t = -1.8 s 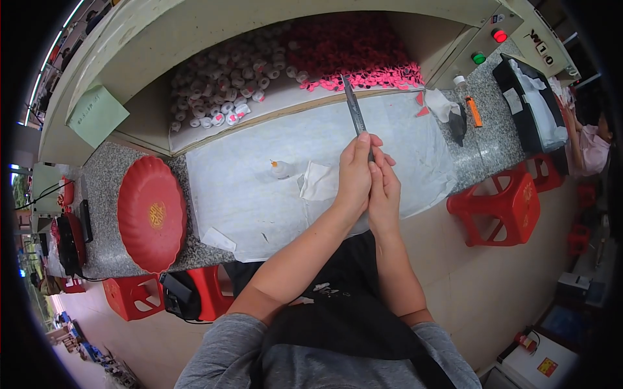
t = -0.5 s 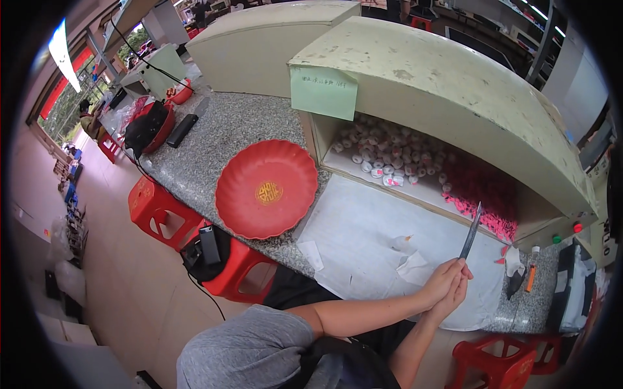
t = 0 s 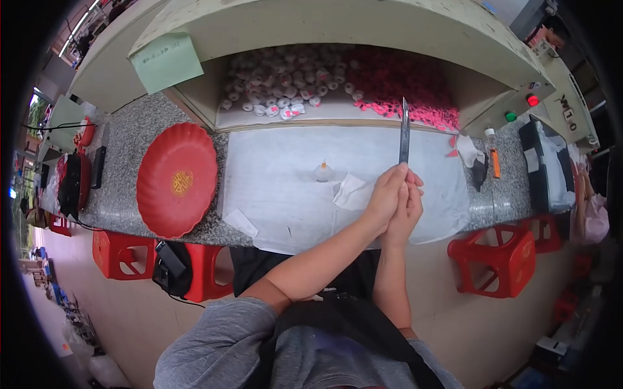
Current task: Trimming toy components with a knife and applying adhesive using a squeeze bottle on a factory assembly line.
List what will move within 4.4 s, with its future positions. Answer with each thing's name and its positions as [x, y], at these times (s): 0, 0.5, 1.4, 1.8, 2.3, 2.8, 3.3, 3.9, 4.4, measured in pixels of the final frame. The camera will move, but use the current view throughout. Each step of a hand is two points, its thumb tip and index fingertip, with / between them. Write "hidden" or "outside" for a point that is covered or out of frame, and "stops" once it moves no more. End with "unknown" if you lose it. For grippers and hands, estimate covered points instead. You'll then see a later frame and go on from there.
black utility knife: [404, 146] [413, 151] [393, 145] [392, 142] [395, 145] [397, 147] [408, 150] [401, 151] [438, 178]
left hand: [401, 166]/[410, 182] [406, 164]/[416, 182] [389, 151]/[397, 166] [390, 146]/[394, 162] [394, 147]/[397, 163] [398, 146]/[399, 163] [401, 150]/[420, 157] [406, 169]/[413, 174] [425, 195]/[430, 201]
right hand: [405, 183]/[397, 178] [418, 188]/[400, 191] [388, 170]/[389, 174] [389, 167]/[391, 166] [393, 168]/[393, 174] [394, 172]/[396, 178] [412, 184]/[399, 188] [410, 191]/[399, 196] [467, 160]/[460, 156]

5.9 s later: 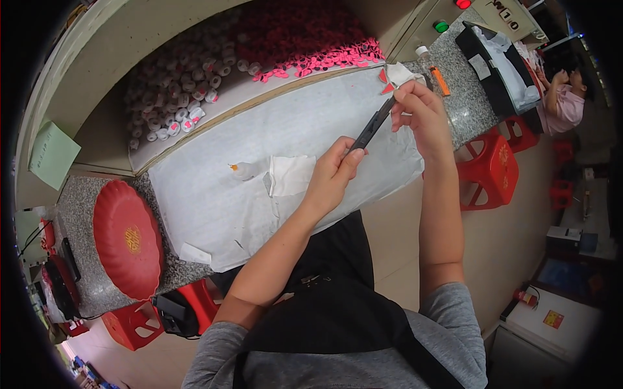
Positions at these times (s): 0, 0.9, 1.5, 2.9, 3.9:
left hand: [360, 151]/[364, 153] [362, 151]/[359, 163] [361, 154]/[357, 164] [364, 158]/[363, 164] [363, 155]/[366, 161]
right hand: [400, 90]/[398, 100] [401, 106]/[400, 109] [397, 108]/[398, 111] [404, 105]/[402, 114] [405, 107]/[404, 113]

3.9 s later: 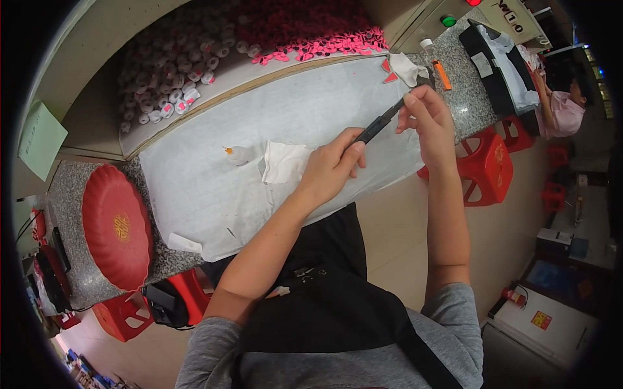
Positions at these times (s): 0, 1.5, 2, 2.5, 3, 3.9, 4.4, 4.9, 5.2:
left hand: [364, 143]/[365, 150] [357, 139]/[362, 143] [356, 137]/[359, 143] [357, 137]/[361, 141] stops
right hand: [409, 96]/[408, 103] [401, 92]/[400, 98] [394, 90]/[392, 95] [395, 92]/[394, 101] [389, 96]/[389, 106] [391, 94]/[390, 101] [387, 104]/[392, 109] [389, 102]/[392, 104] [391, 99]/[392, 102]

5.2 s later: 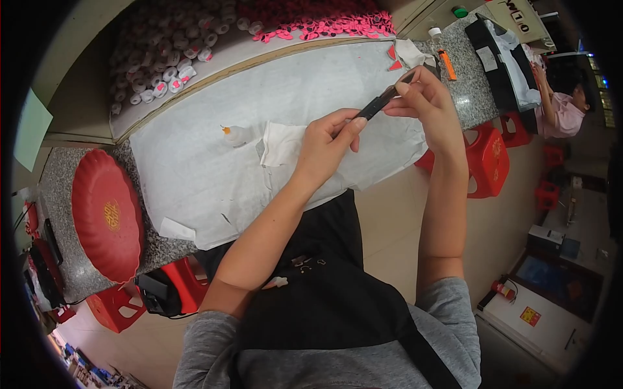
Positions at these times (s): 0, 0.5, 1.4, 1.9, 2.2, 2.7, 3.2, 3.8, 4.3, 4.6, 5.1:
black utility knife: [375, 106] [371, 105] [372, 104] [363, 96] [357, 94] [363, 96] [368, 104] [366, 106] [364, 106] [365, 107] [372, 97]
right hand: [401, 83]/[401, 87] [397, 83]/[398, 87] [399, 81]/[399, 84] [363, 99]/[348, 96] [359, 96]/[343, 93] [386, 66]/[384, 67] [391, 75]/[390, 79] [388, 76]/[387, 81] [385, 78]/[387, 81] [389, 77]/[391, 80] [377, 90]/[363, 88]

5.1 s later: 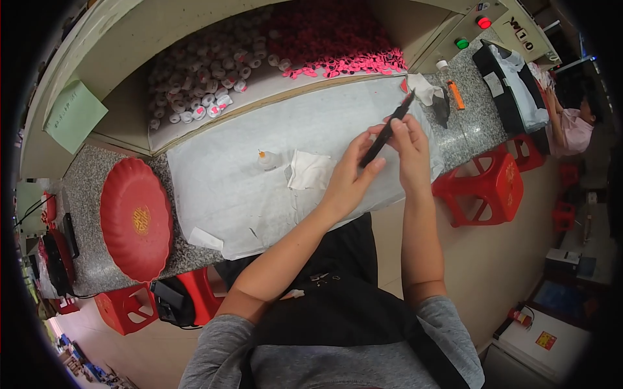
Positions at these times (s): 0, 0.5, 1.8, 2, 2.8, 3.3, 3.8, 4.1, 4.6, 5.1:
black utility knife: [387, 129] [400, 137] [395, 121] [398, 125] [345, 163] [366, 184] [411, 185] [400, 194] [390, 195] [377, 199]
glue squeeze bottle with orange nozzle: [269, 160] [269, 160] [273, 163] [291, 183] [305, 197] [321, 214] [342, 228] [336, 233] [333, 227] [334, 228]
left hand: [375, 155]/[369, 138] [340, 219]/[347, 202] [279, 167]/[275, 150] [294, 176]/[298, 161] [305, 170]/[319, 174] [332, 179]/[343, 191] [355, 196]/[364, 211] [352, 199]/[360, 210] [346, 194]/[352, 208] [347, 196]/[349, 205]
right hand: [392, 123]/[380, 121] [398, 140]/[391, 124] [396, 122]/[399, 107] [400, 129]/[398, 115] [355, 166]/[325, 151] [375, 189]/[350, 173] [408, 190]/[392, 170] [399, 195]/[380, 178] [393, 197]/[372, 182] [388, 196]/[366, 181]

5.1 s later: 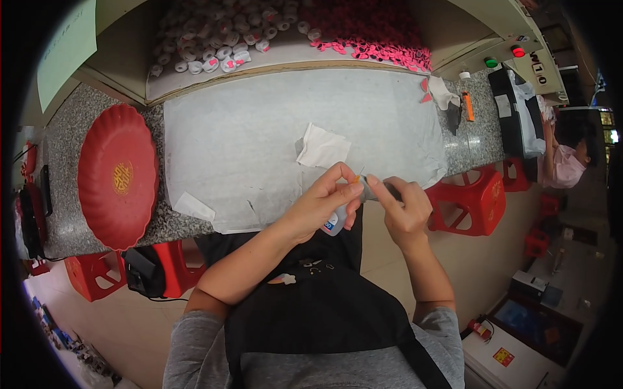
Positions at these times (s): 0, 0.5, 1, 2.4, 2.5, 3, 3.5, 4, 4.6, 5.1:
black utility knife: [392, 191] [393, 184] [396, 170] [458, 110] [455, 103] [459, 131] stops
glue squeeze bottle with orange nozzle: [338, 214] [332, 211] [326, 209] [302, 169] [294, 162] [343, 124] [359, 142] [385, 156] [405, 179] [383, 219]
white toy cat head with pink bow: hidden hidden hidden hidden hidden hidden hidden [291, 133] [307, 168] [309, 170]
left hand: [358, 182]/[356, 192] [351, 179]/[352, 196] [346, 177]/[352, 194] [303, 141]/[315, 152] [292, 130]/[308, 140] [353, 105]/[358, 92] [302, 24]/[305, 15] [288, 147]/[284, 133] [307, 184]/[301, 151] [308, 185]/[303, 152]
right hand: [393, 189]/[378, 170] [389, 187]/[372, 169] [387, 181]/[372, 164] [453, 124]/[452, 105] [451, 117]/[451, 99] [332, 140]/[346, 107] [361, 148]/[354, 127] [391, 168]/[387, 143] [412, 189]/[413, 159] [368, 240]/[400, 207]

